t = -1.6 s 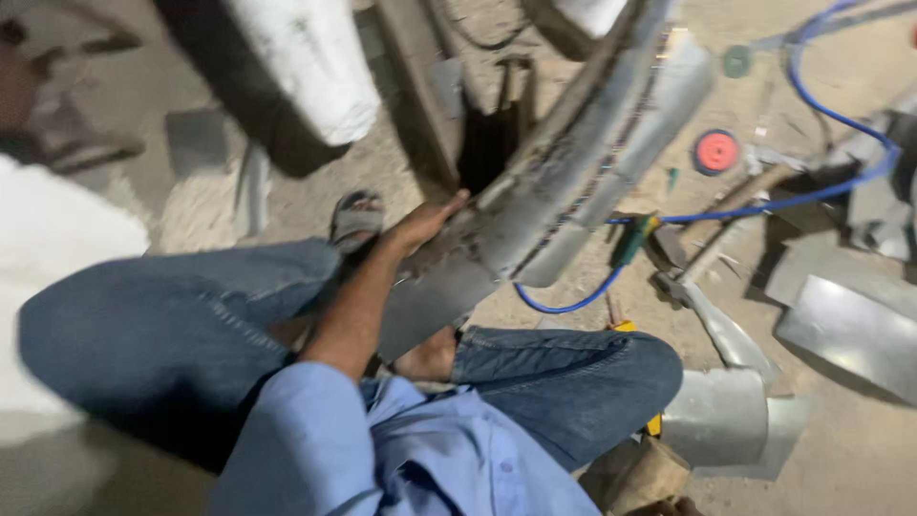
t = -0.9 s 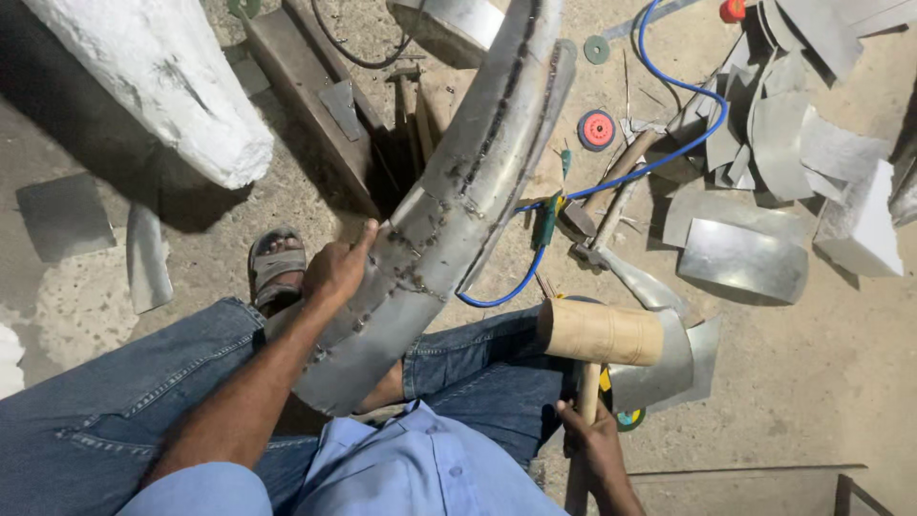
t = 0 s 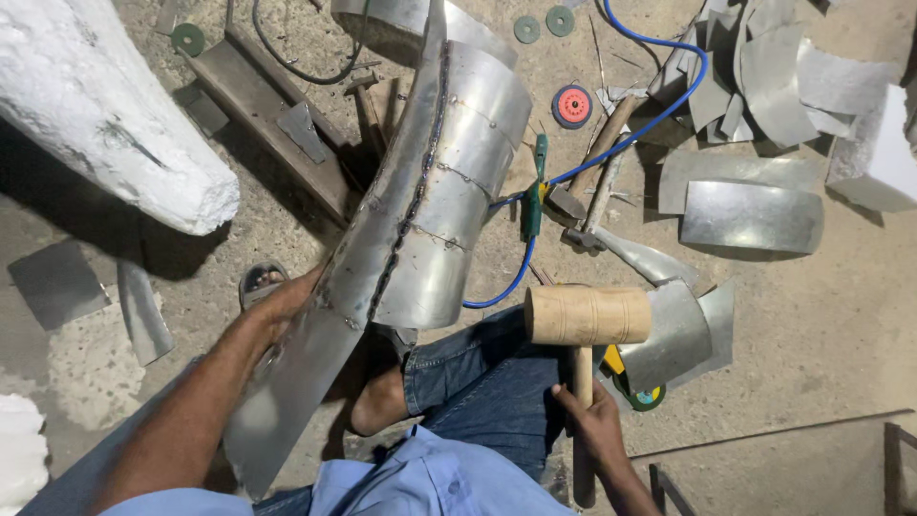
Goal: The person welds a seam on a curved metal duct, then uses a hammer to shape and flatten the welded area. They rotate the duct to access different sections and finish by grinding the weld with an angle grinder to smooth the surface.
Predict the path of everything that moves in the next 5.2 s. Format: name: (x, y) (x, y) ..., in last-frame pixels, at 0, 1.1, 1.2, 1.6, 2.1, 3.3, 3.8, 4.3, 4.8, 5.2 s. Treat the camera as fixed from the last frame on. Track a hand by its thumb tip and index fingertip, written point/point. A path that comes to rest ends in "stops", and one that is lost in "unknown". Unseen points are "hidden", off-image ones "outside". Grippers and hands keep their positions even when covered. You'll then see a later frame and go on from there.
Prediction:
curved welded metal duct: (413, 215) (410, 220) (412, 224) (395, 204) (392, 194) (366, 190) (354, 190) (399, 173) (420, 165) (384, 128)
wooden mallet: (586, 330) (801, 81) (829, 226) (573, 99) (586, 148) (549, 235) (520, 238) (521, 244) (858, 185) (598, 107)
left hand: (332, 260)/(345, 269) (331, 274)/(349, 287) (330, 279)/(349, 292) (340, 271)/(358, 284) (415, 199)/(428, 214) (310, 275)/(327, 284) (295, 268)/(312, 271) (337, 226)/(350, 231) (362, 232)/(372, 245) (354, 218)/(364, 233)
right hand: (558, 388)/(564, 390) (749, 216)/(699, 201) (869, 243)/(784, 215) (571, 196)/(550, 209) (594, 231)/(565, 247) (534, 303)/(533, 311) (502, 314)/(513, 313) (504, 325)/(512, 313) (770, 286)/(749, 262) (551, 206)/(558, 205)

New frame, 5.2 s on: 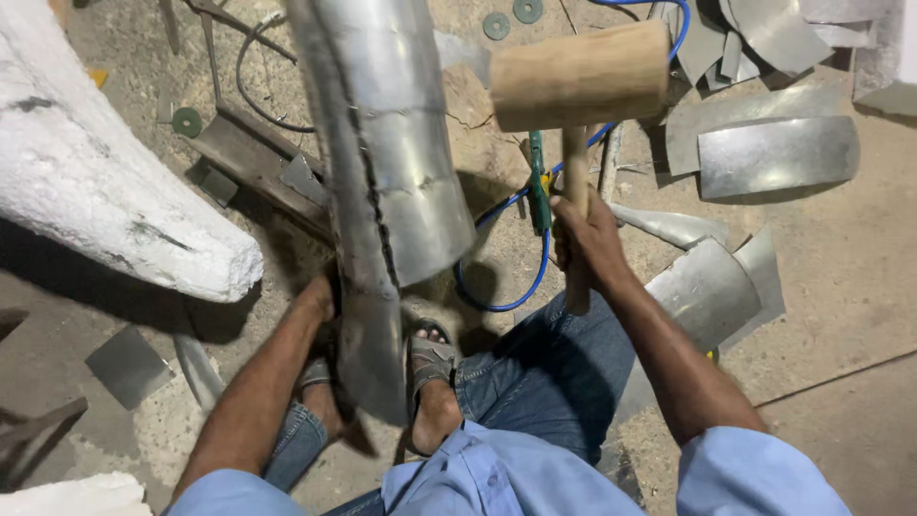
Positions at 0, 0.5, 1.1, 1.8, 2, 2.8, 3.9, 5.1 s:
curved welded metal duct: (380, 158) (363, 190) (380, 202) (309, 192) (286, 175) (446, 65) (346, 144) (506, 102)
wooden mallet: (579, 93) (550, 210) (538, 222) (498, 204) (517, 216) (569, 325) stops
left hand: (370, 249)/(383, 260) (341, 284)/(356, 294) (347, 266)/(380, 270) (284, 298)/(322, 294) (277, 302)/(316, 295) (367, 212)/(403, 195) (364, 244)/(404, 217) (445, 254)/(452, 219)
right hand: (552, 203)/(560, 198) (531, 285)/(540, 281) (515, 294)/(522, 268) (489, 279)/(505, 248) (506, 279)/(512, 244) (598, 215)/(546, 203) (485, 346)/(486, 322) (589, 292)/(549, 273)

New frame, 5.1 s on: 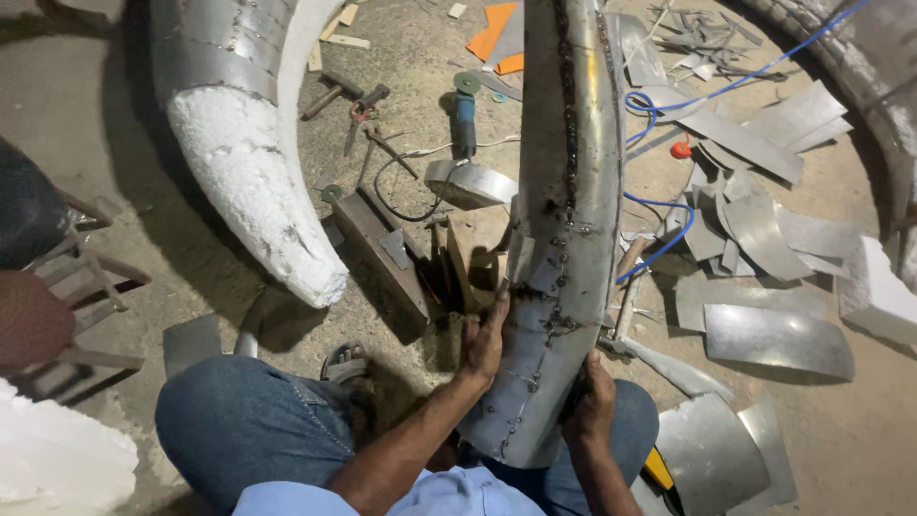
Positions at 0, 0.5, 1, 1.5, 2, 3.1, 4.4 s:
curved welded metal duct: (562, 215) (533, 253) (515, 249) (494, 210) (457, 206) (470, 307) (487, 322)
wooden mallet: (585, 297) (585, 297) (585, 297) (585, 297) (585, 297) (552, 293) (754, 246)
left hand: (497, 302)/(505, 290) (466, 214)/(470, 207) (444, 234)/(442, 207) (438, 198)/(465, 196) (421, 185)/(453, 199) (444, 263)/(465, 284) (467, 279)/(494, 299)
right hand: (598, 353)/(569, 340) (586, 388)/(570, 410) (569, 398)/(555, 417) (502, 382)/(496, 389) (422, 385)/(429, 367) (510, 330)/(513, 315) (690, 244)/(718, 212)

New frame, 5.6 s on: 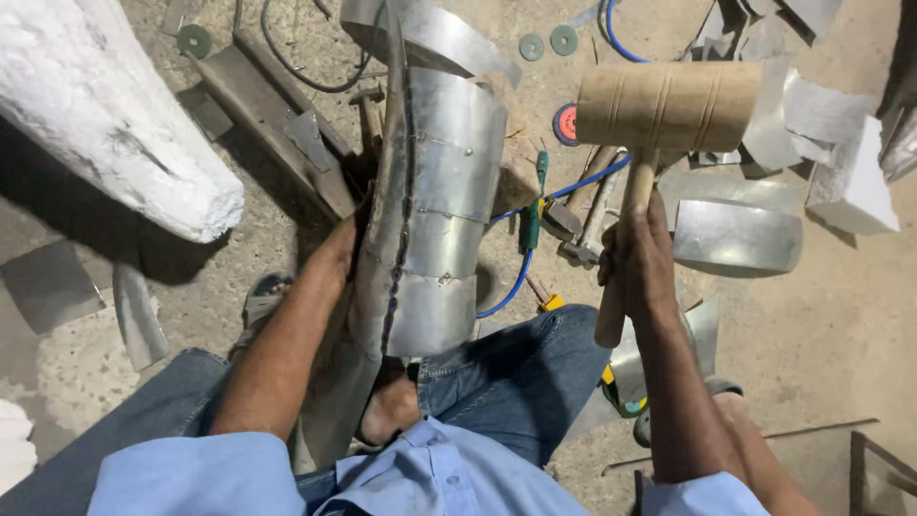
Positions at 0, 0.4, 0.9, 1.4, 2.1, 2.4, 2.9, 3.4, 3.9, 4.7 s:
curved welded metal duct: (418, 236) (424, 258) (395, 271) (376, 293) (334, 233) (337, 230) (289, 222) (306, 219) (320, 236) (112, 164)
wooden mallet: (663, 125) (574, 218) (542, 225) (539, 224) (539, 224) (538, 221) (562, 237) (658, 408) (607, 383) (605, 384)
left hand: (396, 186)/(431, 208) (387, 204)/(412, 218) (375, 231)/(389, 240) (345, 248)/(365, 256) (276, 206)/(312, 205) (276, 203)/(313, 199) (270, 210)/(304, 204) (273, 215)/(309, 211) (259, 216)/(301, 206) outside
right hand: (637, 207)/(638, 182) (541, 302)/(567, 259) (510, 300)/(545, 264) (489, 309)/(494, 277) (441, 346)/(442, 321) (492, 342)/(519, 312) (540, 344)/(543, 325) (603, 448)/(604, 449) (561, 437)/(580, 426) (523, 344)/(524, 323)

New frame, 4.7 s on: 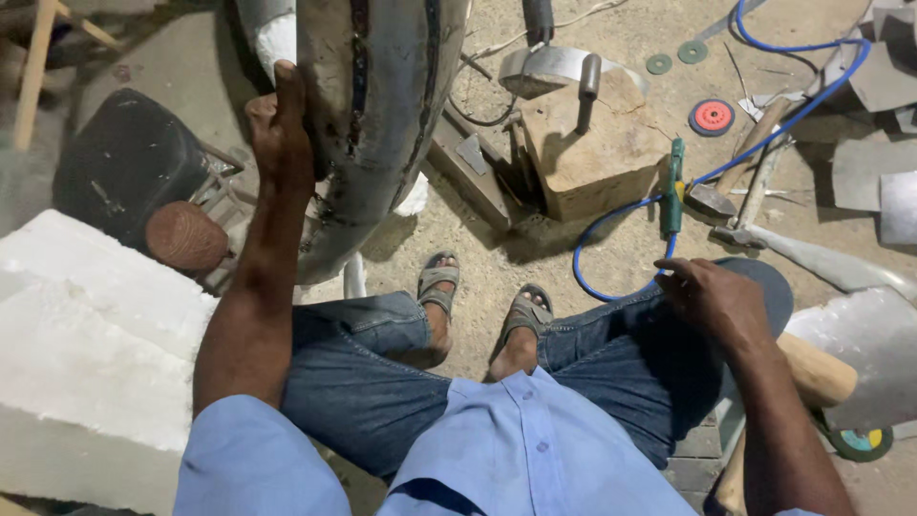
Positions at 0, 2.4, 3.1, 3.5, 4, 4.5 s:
curved welded metal duct: (372, 100) (269, 206) (343, 186) (417, 237) (439, 244) (441, 234)
blue angle grinder: (537, 20) (490, 15) (562, 36) (558, 115) (559, 109) (571, 126)
left hand: (280, 62)/(284, 106) (254, 212)/(252, 229) (263, 167)/(302, 190) (408, 193)/(402, 238) (445, 196)/(428, 240) (443, 193)/(441, 207)
right hand: (661, 282)/(662, 265) (492, 9)/(494, 25) (527, 98)/(535, 48) (558, 184)/(557, 164) (560, 186)/(564, 175) (580, 180)/(574, 172)

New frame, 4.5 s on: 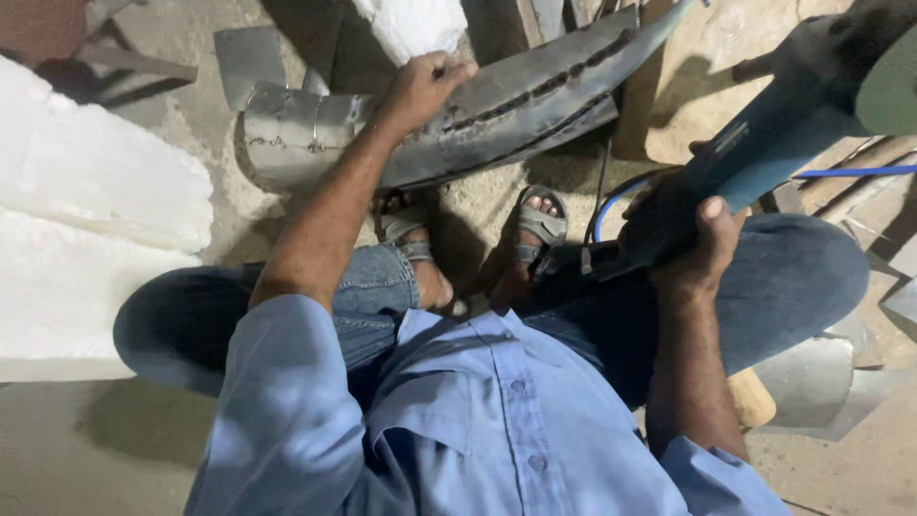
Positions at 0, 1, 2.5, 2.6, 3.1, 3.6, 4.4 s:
curved welded metal duct: (458, 122) (430, 109) (442, 120) (435, 116) (437, 120) (511, 114) (531, 108)
blue angle grinder: (774, 136) (770, 150) (784, 176) (801, 182) (784, 182) (863, 211) outside
left hand: (485, 61)/(471, 71) (427, 169)/(437, 170) (388, 157)/(394, 152) (384, 153)/(392, 152) (371, 155)/(371, 145) (420, 153)/(413, 143) (452, 158)/(447, 146)
right hand: (711, 205)/(695, 150) (744, 220)/(707, 161) (717, 245)/(711, 179) (718, 249)/(720, 185) (693, 243)/(696, 203) (751, 264)/(750, 218) (856, 306)/(901, 250)

